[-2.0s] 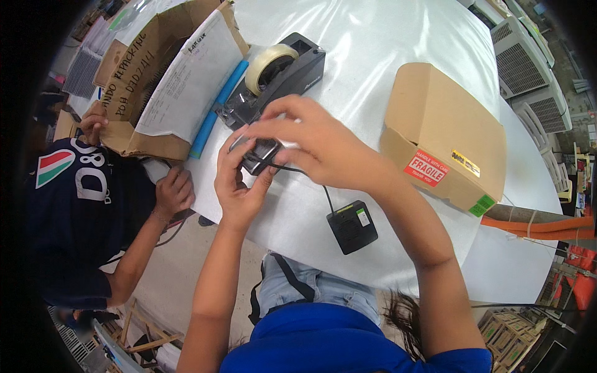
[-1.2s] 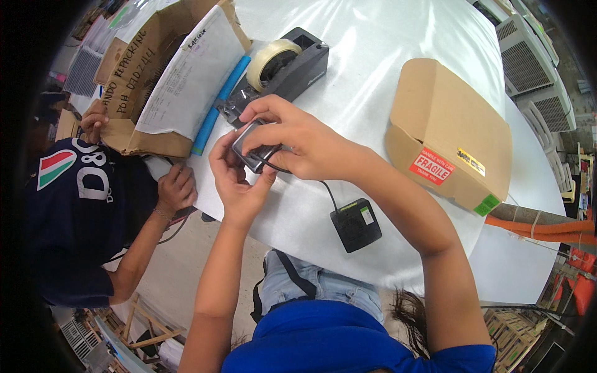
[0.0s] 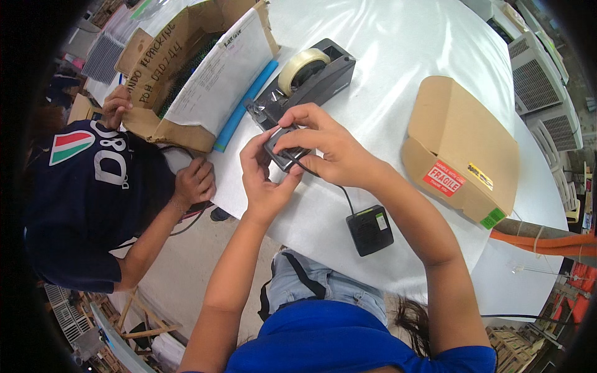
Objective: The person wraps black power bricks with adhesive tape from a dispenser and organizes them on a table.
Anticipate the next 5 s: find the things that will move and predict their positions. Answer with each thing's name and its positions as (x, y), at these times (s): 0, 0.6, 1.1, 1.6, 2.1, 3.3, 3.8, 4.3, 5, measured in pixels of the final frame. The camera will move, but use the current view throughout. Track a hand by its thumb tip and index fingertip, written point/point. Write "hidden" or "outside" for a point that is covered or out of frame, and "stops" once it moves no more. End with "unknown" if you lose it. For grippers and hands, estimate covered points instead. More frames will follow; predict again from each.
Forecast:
black power brick with cord and plug: (286, 149) (286, 148) (290, 149) (286, 148) (286, 147) (278, 156) (278, 162) (281, 166) (281, 158)
black tape dispenser: (306, 82) (306, 82) (326, 73) (339, 66) stops
left hand: (305, 169)/(264, 130) (257, 151)/(233, 113) (296, 121)/(285, 95) (266, 147)/(253, 108) (291, 178)/(274, 145) (296, 185)/(271, 140) (309, 175)/(284, 133) (309, 172)/(284, 135) (299, 179)/(281, 151)
right hand: (299, 163)/(281, 151) (299, 162)/(279, 153) (303, 167)/(285, 156) (299, 168)/(280, 158) (307, 159)/(286, 130) (286, 180)/(291, 166) (293, 178)/(288, 163) (283, 172)/(282, 164) (284, 169)/(288, 163)

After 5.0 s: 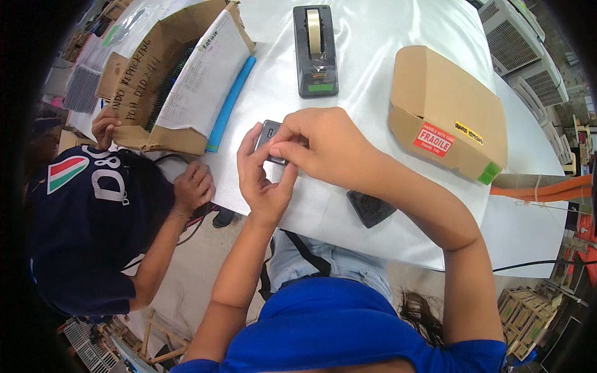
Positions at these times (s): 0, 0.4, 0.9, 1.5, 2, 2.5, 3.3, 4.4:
left hand: (295, 162)/(273, 137) (295, 162)/(276, 139) (293, 160)/(273, 137) (294, 162)/(273, 138) (293, 161)/(275, 139) (294, 162)/(268, 133) (297, 145)/(263, 124) (304, 146)/(268, 121)
right hand: (279, 150)/(282, 145) (281, 153)/(283, 144) (308, 145)/(306, 134) (306, 144)/(309, 139) (300, 152)/(304, 153) (299, 150)/(302, 150) (310, 128)/(316, 111) (323, 93)/(325, 97)

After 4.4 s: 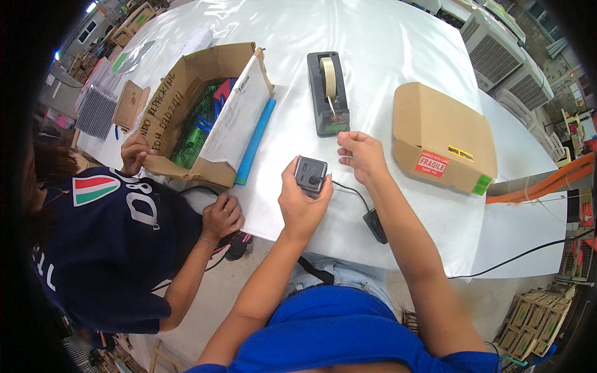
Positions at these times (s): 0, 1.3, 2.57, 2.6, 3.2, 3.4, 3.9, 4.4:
left hand: (328, 178)/(298, 157) (326, 180)/(295, 157) (325, 181)/(295, 157) (325, 181)/(294, 157) (328, 193)/(296, 160) (331, 187)/(296, 161) (331, 180)/(302, 160) (332, 180)/(303, 159)
right hand: (339, 132)/(341, 135) (322, 183)/(333, 183) (323, 185)/(335, 185) (322, 184)/(335, 185) (319, 184)/(331, 186) (321, 184)/(331, 186) (326, 184)/(334, 188) (335, 182)/(340, 179)

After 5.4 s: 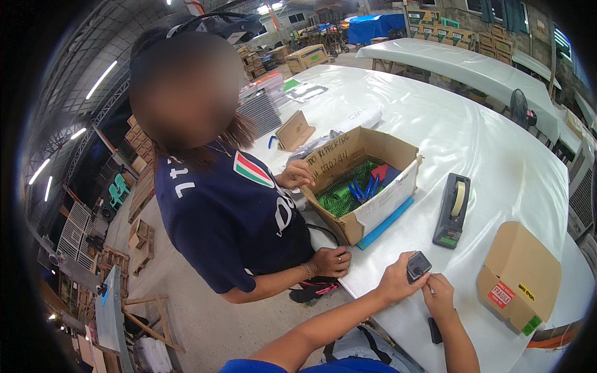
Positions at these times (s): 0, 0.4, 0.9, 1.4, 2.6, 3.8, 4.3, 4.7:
left hand: (426, 274)/(414, 251) (425, 272)/(414, 251) (426, 273)/(414, 250) (427, 273)/(417, 251) (421, 275)/(413, 252) (421, 272)/(411, 250) (420, 268)/(409, 250) (411, 267)/(402, 256)
right hand: (424, 283)/(425, 279) (422, 285)/(424, 281) (423, 284)/(423, 281) (425, 282)/(434, 272) (448, 241)/(446, 245) (451, 262)/(450, 263) (438, 285)/(430, 285) (432, 284)/(419, 292)

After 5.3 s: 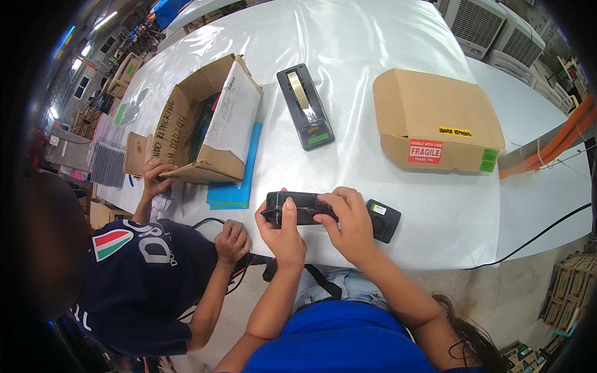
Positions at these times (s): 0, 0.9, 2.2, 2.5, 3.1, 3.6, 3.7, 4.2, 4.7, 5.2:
black power brick with cord and plug: (302, 208) (308, 210) (310, 216) (308, 217) (305, 210) (304, 214) (302, 216) (305, 223) (304, 223) (300, 217)
left hand: (288, 202)/(275, 197) (290, 206)/(277, 196) (287, 205)/(280, 196) (280, 202)/(282, 197) (278, 194)/(280, 190) (278, 200)/(277, 195) (277, 202)/(276, 197) (282, 211)/(277, 206) (283, 211)/(277, 206) (284, 206)/(276, 202)
right hand: (316, 218)/(326, 196) (332, 218)/(339, 180) (325, 193)/(324, 194) (351, 166)/(349, 164) (487, 191)/(485, 192) (444, 166)/(440, 168) (422, 160)/(417, 163) (339, 103)/(343, 99) (324, 109)/(326, 104) (318, 214)/(320, 202)

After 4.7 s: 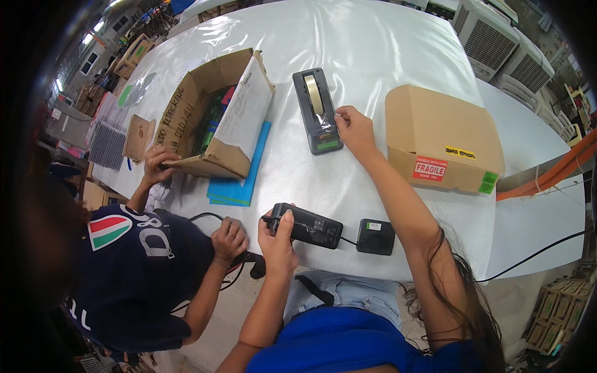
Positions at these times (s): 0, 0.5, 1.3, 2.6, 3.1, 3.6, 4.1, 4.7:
left hand: (288, 213)/(281, 207) (289, 208)/(281, 204) (296, 205)/(286, 201) (298, 207)/(285, 202) (300, 207)/(289, 199) stops
right hand: (336, 116)/(339, 111) (323, 220)/(327, 208) (322, 239)/(328, 216) (328, 143)/(330, 145) (340, 199)/(341, 200) (320, 216)/(328, 220) (317, 221)/(339, 219) (318, 222)/(318, 216)

